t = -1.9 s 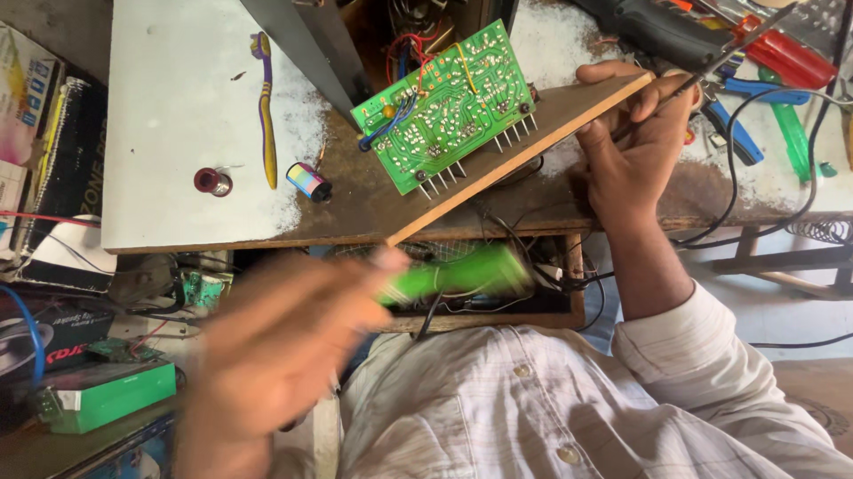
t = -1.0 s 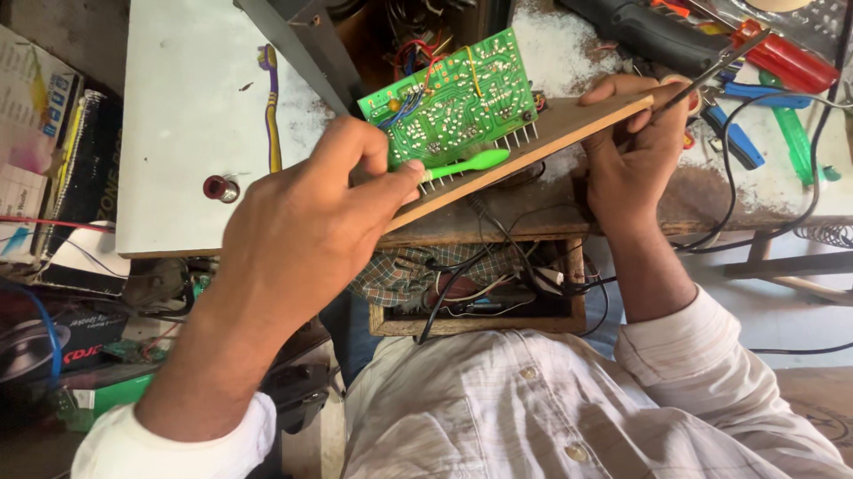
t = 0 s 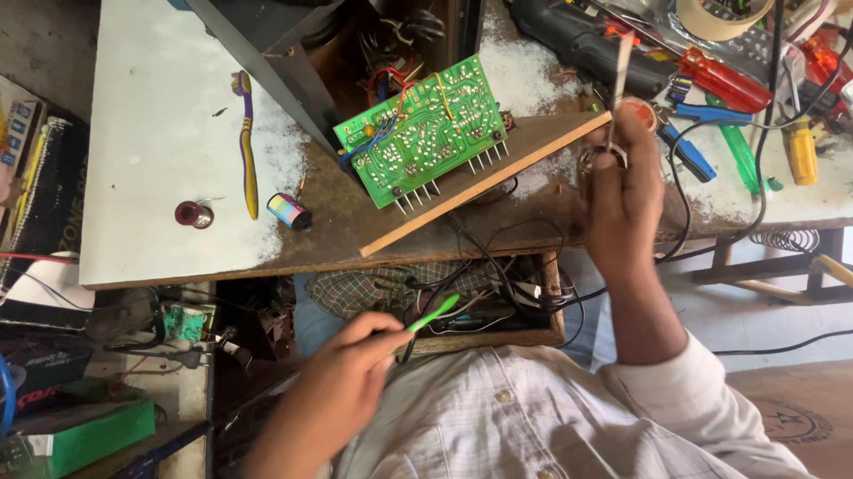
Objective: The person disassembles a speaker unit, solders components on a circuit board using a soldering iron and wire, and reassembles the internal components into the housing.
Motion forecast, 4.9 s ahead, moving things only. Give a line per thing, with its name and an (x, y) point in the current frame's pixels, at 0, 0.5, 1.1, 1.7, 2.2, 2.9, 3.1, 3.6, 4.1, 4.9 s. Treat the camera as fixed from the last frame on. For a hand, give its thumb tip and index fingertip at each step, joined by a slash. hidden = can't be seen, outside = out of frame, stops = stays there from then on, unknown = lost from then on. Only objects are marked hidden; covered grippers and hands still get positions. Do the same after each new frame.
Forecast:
green toothbrush: (420, 323) (445, 280) (435, 328) stops
wooden speaker panel with circuit board: (473, 166) (473, 166) (490, 163) (498, 135) (498, 133) (453, 201) (455, 216) (464, 218) (520, 186) (511, 203)
thin metal file: (618, 82) (545, 107) stops
left hand: (383, 357)/(405, 332) (466, 335)/(460, 309) (376, 237)/(373, 210) (419, 231)/(402, 221) (424, 231)/(399, 216) (369, 265)/(349, 183) (361, 278)/(367, 210) (367, 254)/(386, 230) (483, 193)/(481, 185) (493, 190)/(486, 184)
right hand: (604, 156)/(618, 110) (562, 173)/(554, 149) (570, 143)/(580, 110) (604, 53)/outside (587, 119)/(596, 100) (569, 157)/(524, 145) (521, 235)/(491, 216) (604, 213)/(596, 197) (513, 246)/(522, 214) (528, 244)/(532, 208)

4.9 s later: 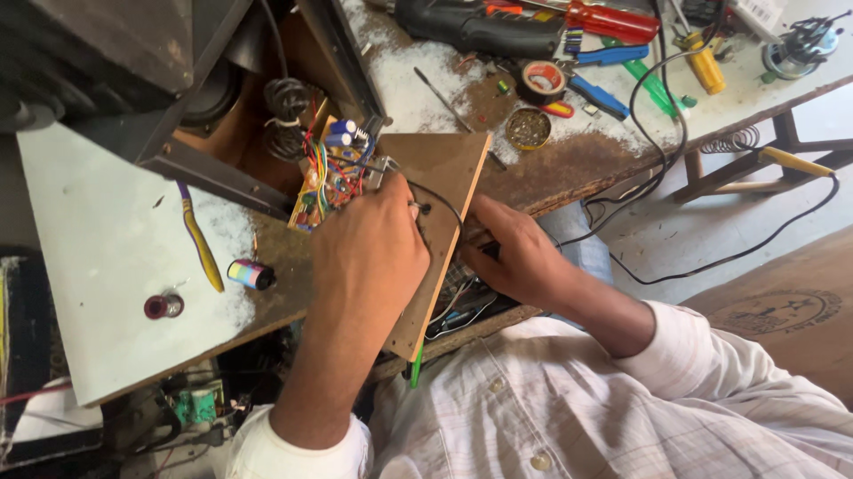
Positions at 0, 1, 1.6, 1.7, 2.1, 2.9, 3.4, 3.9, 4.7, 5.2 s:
wooden speaker panel with circuit board: (433, 213) (390, 218) stops
short piece of thin wire: hidden hidden (480, 365) (472, 368) (473, 333) (514, 357) (462, 333) (456, 318) (314, 323) (405, 254)
left hand: (412, 207)/(404, 204) (381, 344)/(378, 327) (452, 384)/(461, 366) (449, 387)/(457, 357) (449, 359)/(439, 341) (488, 401)/(484, 380) (461, 360)/(449, 339) (454, 337)/(439, 316) (296, 349)/(285, 328) (405, 299)/(401, 263)
right hand: (470, 241)/(458, 207) (532, 144)/(527, 128) (505, 398)/(502, 372) (496, 397)/(496, 375) (490, 358)/(478, 314) (583, 324)/(574, 318) (663, 183)/(664, 175) (614, 100)/(620, 75) (659, 115)/(627, 84) (512, 161)/(508, 158)

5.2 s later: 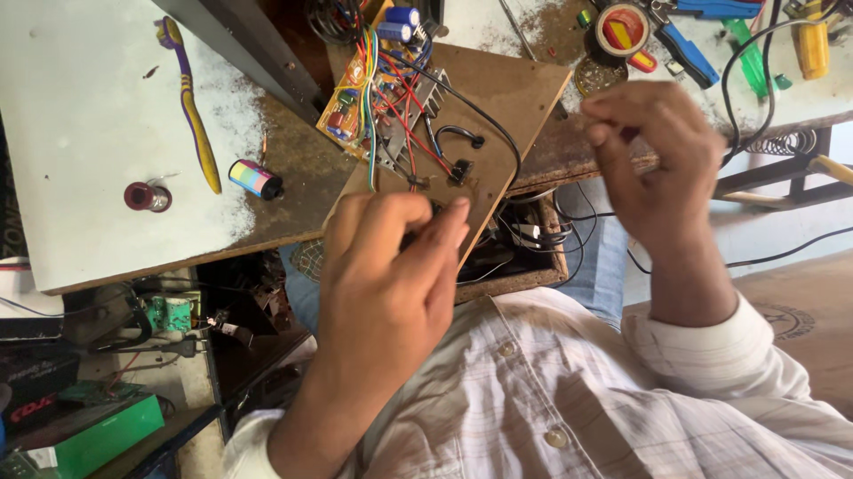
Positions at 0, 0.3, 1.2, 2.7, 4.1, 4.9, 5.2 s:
wooden speaker panel with circuit board: (453, 146) (453, 146) hidden hidden (461, 156) (454, 157) (436, 160)
short piece of thin wire: (467, 196) (482, 157) hidden hidden hidden hidden hidden
left hand: (453, 246)/(463, 205) (468, 206)/(467, 172) (534, 282)/(533, 251) (477, 290)/(478, 260) (438, 120)/(435, 120) (439, 118)/(431, 125) (382, 109)/(414, 69)
right hand: (598, 116)/(595, 111) (568, 130)/(566, 117) (565, 257)/(581, 227) (788, 29)/outside (487, 167)/(476, 151) (488, 168)/(478, 161) (490, 166)/(482, 156)

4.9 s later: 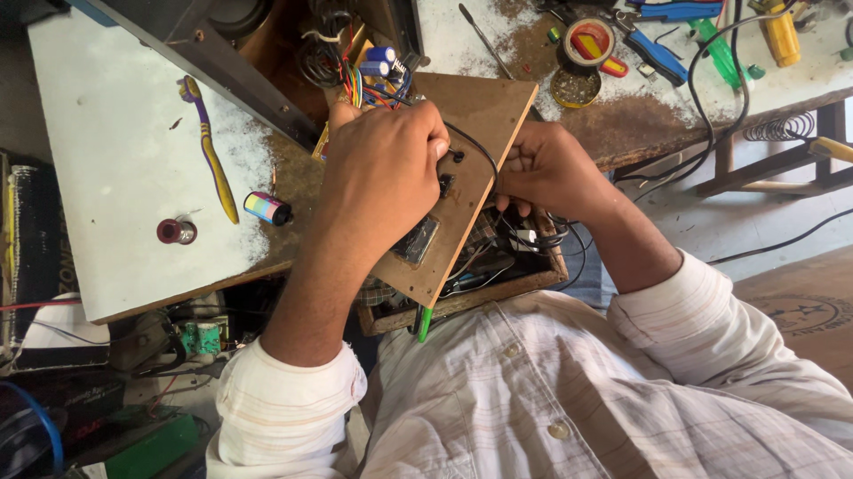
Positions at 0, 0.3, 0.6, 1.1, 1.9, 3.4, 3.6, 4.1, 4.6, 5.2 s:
wooden speaker panel with circuit board: (456, 173) (441, 176) (441, 176) (440, 174) (451, 181) (450, 187) (444, 186) (439, 186) (445, 177) (449, 180)
left hand: (439, 138)/(432, 145) (384, 137)/(408, 100) (374, 181)/(388, 161) (400, 175)/(406, 138) (442, 179)/(416, 157) (439, 170)/(433, 156) (436, 166)/(424, 164) (411, 183)/(417, 162) (418, 165)/(417, 155) (423, 166)/(419, 158)

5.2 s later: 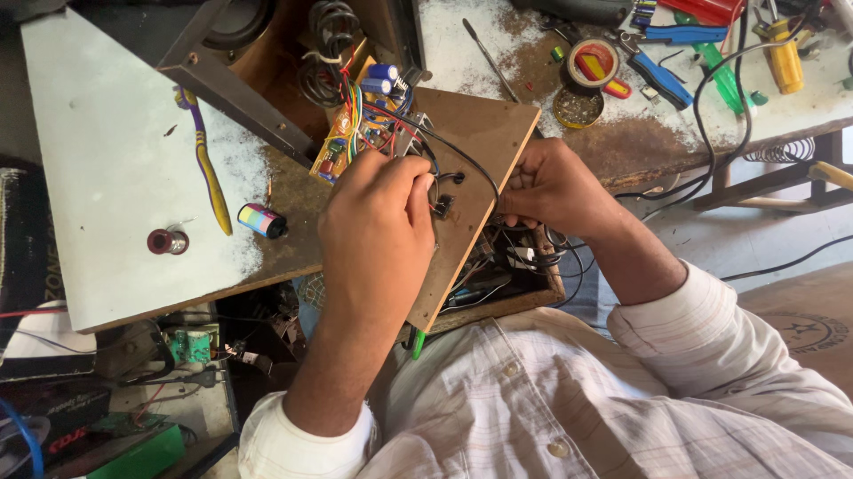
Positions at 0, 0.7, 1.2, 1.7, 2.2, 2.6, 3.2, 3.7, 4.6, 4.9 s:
wooden speaker panel with circuit board: (450, 193) (435, 199) (425, 212) (444, 112) (467, 117) (476, 161) (489, 130) (415, 61) (490, 142) (473, 154)
coiled black cable bundle: (327, 56) (327, 56) (327, 56) (327, 56) (327, 56) (327, 56) (327, 56) (341, 34) outside (371, 7)
left hand: (426, 179)/(422, 171) (342, 300)/(346, 272) (358, 292)/(339, 290) (389, 145)/(354, 106) (443, 190)/(403, 156) (397, 245)/(361, 227) (372, 203)/(358, 179) (375, 187)/(351, 190) (378, 55)/(371, 59) (390, 63)/(376, 62)
right hand: (488, 199)/(483, 192) (530, 155)/(555, 122) (521, 131)/(512, 99) (476, 141)/(489, 127) (510, 100)/(502, 86) (547, 118)/(538, 86) (540, 105)/(534, 96) (461, 50)/(471, 25) (478, 104)/(476, 82) (470, 122)/(479, 93)

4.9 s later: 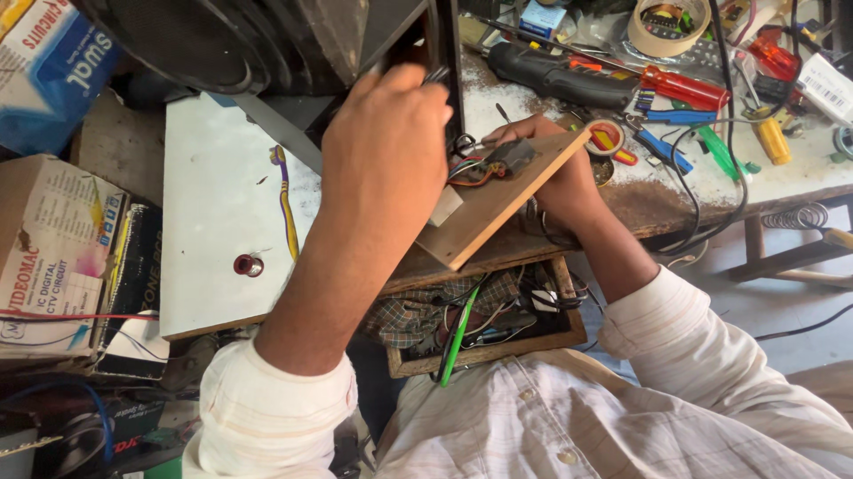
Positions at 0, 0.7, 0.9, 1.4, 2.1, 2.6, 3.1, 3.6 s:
wooden speaker panel with circuit board: (500, 193) (520, 174) (537, 159) (502, 117) (462, 113) (480, 127) (477, 128) (493, 116)
coiled black cable bundle: (433, 77) (411, 99) (400, 123) (378, 136) (377, 200) (393, 200) (404, 201) (443, 196)
left hand: (442, 113)/(432, 113) (406, 136)/(427, 110) (397, 170)/(408, 135) (393, 180)/(397, 147) (423, 208)/(379, 165) (429, 208)/(362, 157) (436, 211)/(394, 164) (474, 229)/(411, 165)
right hand: (498, 168)/(507, 146) (549, 162)/(541, 150) (549, 153)/(535, 137) (538, 112)/(520, 100) (528, 126)/(513, 110) (515, 155)/(518, 157) (504, 178)/(501, 163) (502, 151)/(514, 123)

